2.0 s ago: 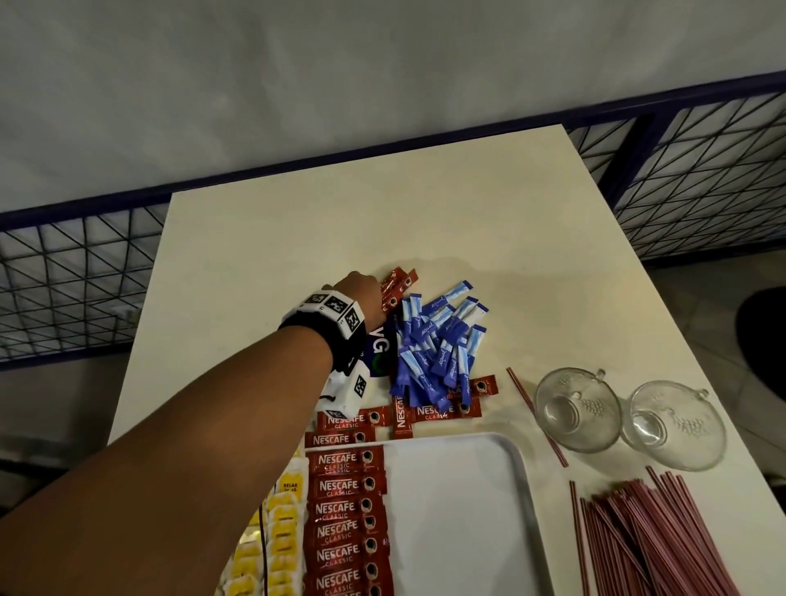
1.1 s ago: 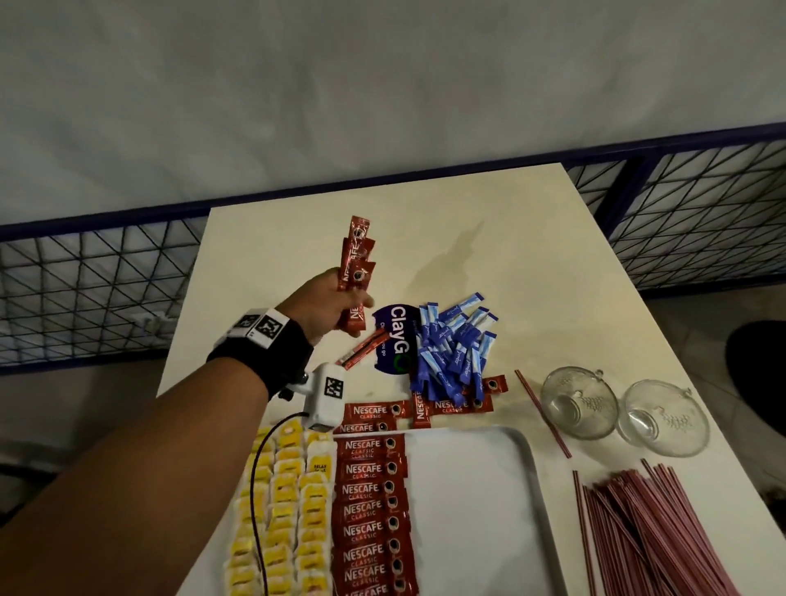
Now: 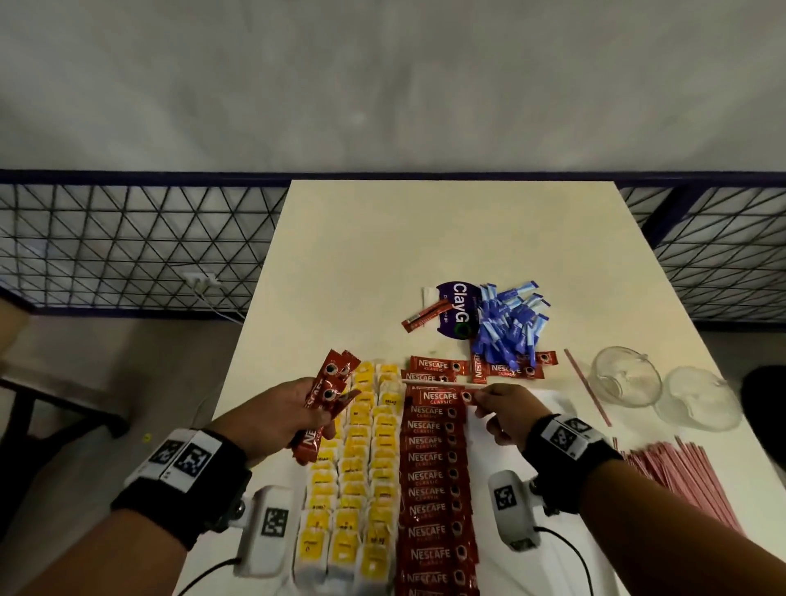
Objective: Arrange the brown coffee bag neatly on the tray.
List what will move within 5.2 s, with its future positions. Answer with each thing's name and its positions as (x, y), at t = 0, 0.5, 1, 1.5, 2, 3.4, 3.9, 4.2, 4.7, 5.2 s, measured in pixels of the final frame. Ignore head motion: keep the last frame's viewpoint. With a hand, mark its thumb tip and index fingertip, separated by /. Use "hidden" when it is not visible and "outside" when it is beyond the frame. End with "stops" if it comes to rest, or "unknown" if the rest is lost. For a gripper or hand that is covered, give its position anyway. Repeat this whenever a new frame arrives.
bunch of red-brown Nescafe sachets: (324, 403) (319, 413) (323, 415) (324, 415) (343, 411) (320, 429) (316, 435) (346, 429) (364, 420) (329, 429)
red-brown Nescafe sachet: hidden hidden hidden hidden hidden hidden hidden hidden (413, 393) (435, 436)
left hand: (329, 414)/(339, 407) (322, 422)/(333, 416) (327, 426)/(342, 416) (329, 426)/(339, 417) (353, 430)/(362, 417) (325, 439)/(337, 426) (321, 443)/(334, 430) (354, 436)/(369, 425) (377, 414)/(389, 414) (336, 424)/(348, 420)
right hand: (478, 394)/(474, 408) (463, 402)/(466, 418) (460, 398)/(474, 406) (459, 381)/(449, 377) (406, 368)/(401, 359) (454, 399)/(460, 400) (427, 404)/(416, 386) (393, 383)/(387, 375) (444, 383)/(440, 395) (462, 438)/(465, 449)

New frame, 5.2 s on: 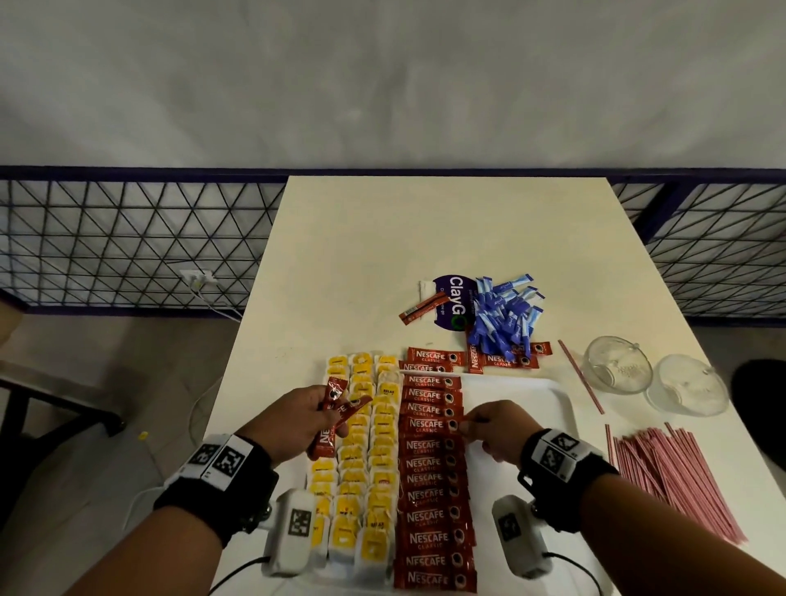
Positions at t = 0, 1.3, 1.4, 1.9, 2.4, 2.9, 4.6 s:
bunch of red-brown Nescafe sachets: (329, 417) (378, 412) (382, 412) (371, 419) (343, 431) (374, 422) hidden
red-brown Nescafe sachet: hidden (408, 411) (412, 409) (431, 428) (430, 439) (429, 446) hidden
left hand: (336, 412)/(348, 408) (386, 408)/(402, 399) (390, 406)/(405, 399) (386, 414)/(394, 409) (353, 427)/(361, 421) (383, 422)/(397, 416) unknown
right hand: (460, 425)/(462, 436) (418, 402)/(418, 407) (425, 403)/(424, 407) (459, 432)/(452, 429) (448, 436)/(459, 429) (416, 402)/(431, 399) unknown

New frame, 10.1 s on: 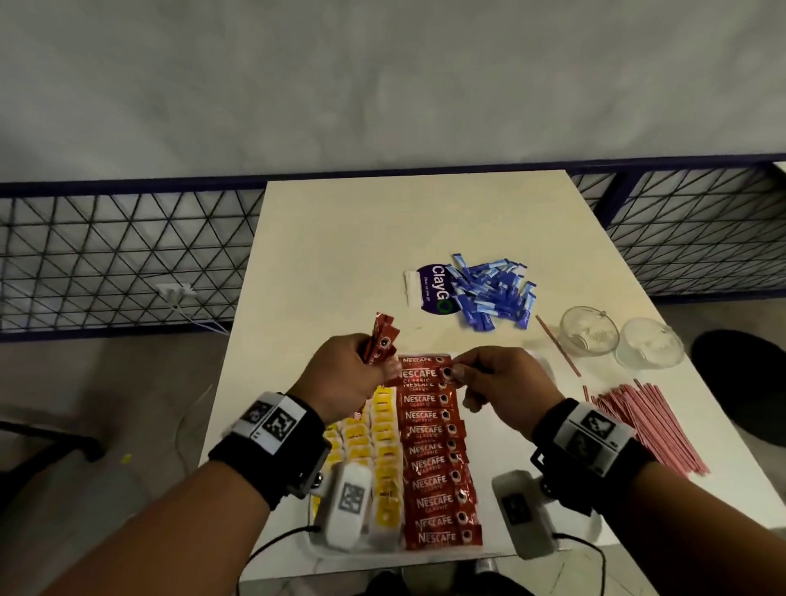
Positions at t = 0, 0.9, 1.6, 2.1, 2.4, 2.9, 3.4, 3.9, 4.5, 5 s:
handful of red-brown Nescafe sachets: (378, 345) (352, 411) (374, 431) (363, 444) (385, 433) (381, 428) (382, 424) (348, 444) (353, 451) (397, 469)
red-brown Nescafe sachet: (421, 374) (431, 446) (440, 457) hidden hidden hidden hidden hidden hidden hidden
red-brown Nescafe sachet: hidden hidden (417, 406) (452, 406) (449, 415) (452, 410) (445, 439) (437, 465) (437, 468) (445, 479)
left hand: (399, 359)/(389, 367) (371, 424)/(360, 426) (406, 438)/(403, 437) (393, 415)/(392, 430) (416, 412)/(411, 422) (409, 403)/(410, 406) (401, 420)/(401, 433) (368, 441)/(364, 445) (374, 449)/(369, 450) (435, 484)/(426, 470)
right hand: (454, 367)/(450, 376) (453, 436)/(471, 450) (444, 401)/(445, 423) (476, 409)/(476, 422) (474, 419)/(485, 431) (483, 405)/(477, 399) (481, 433)/(473, 441) (463, 460)/(473, 472) (461, 456)/(468, 459) (425, 439)/(427, 447)

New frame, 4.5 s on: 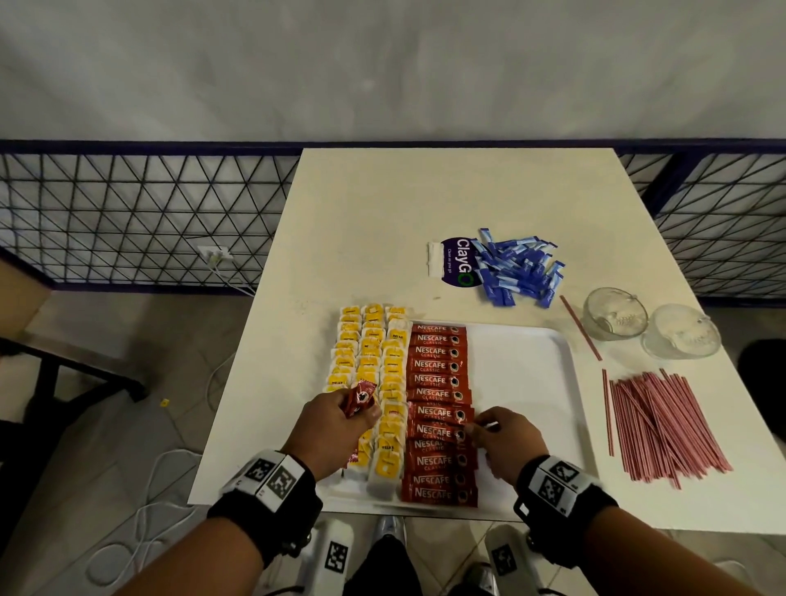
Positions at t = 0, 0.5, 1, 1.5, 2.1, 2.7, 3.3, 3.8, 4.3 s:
handful of red-brown Nescafe sachets: (359, 402) (397, 420) (379, 415) (361, 420) (380, 418) (395, 408) (388, 429) (380, 434) (428, 436)
red-brown Nescafe sachet: hidden hidden (430, 402) (440, 443) (441, 451) (441, 451) hidden hidden hidden
red-brown Nescafe sachet: hidden hidden hidden hidden hidden (435, 407) (440, 454) (438, 467) hidden
left hand: (378, 402)/(374, 404) (432, 437)/(425, 424) (408, 400)/(406, 410) (382, 414)/(379, 428) (398, 422)/(391, 422) (425, 405)/(421, 416) (409, 432)/(401, 446) (402, 437)/(396, 446) (449, 458)/(444, 437)
right hand: (465, 423)/(473, 426) (426, 395)/(428, 403) (456, 394)/(456, 408) (463, 445)/(469, 453) (442, 411)/(464, 432) (459, 392)/(459, 409) (471, 447)/(471, 465) (463, 456)/(485, 473) (441, 421)/(446, 429)

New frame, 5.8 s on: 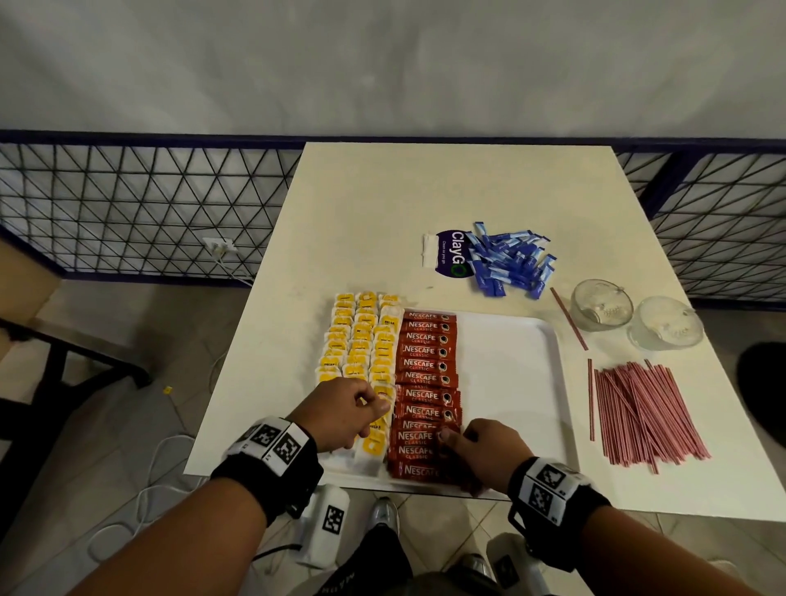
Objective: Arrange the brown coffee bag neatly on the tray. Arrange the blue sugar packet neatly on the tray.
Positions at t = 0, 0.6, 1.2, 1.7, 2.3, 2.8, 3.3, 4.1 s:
red-brown Nescafe sachet: hidden (421, 391) (421, 381) (419, 395) (426, 420) (428, 410) (428, 410) hidden
left hand: (389, 399)/(379, 409) (412, 434)/(418, 372) (390, 383)/(402, 376) (388, 393)/(391, 386) (330, 387)/(315, 384) (327, 371)/(306, 358) unknown
right hand: (440, 426)/(459, 449) (424, 392)/(430, 414) (446, 375)/(445, 390) (454, 398)/(452, 404) (451, 414)/(464, 422) (455, 403)/(471, 412) unknown

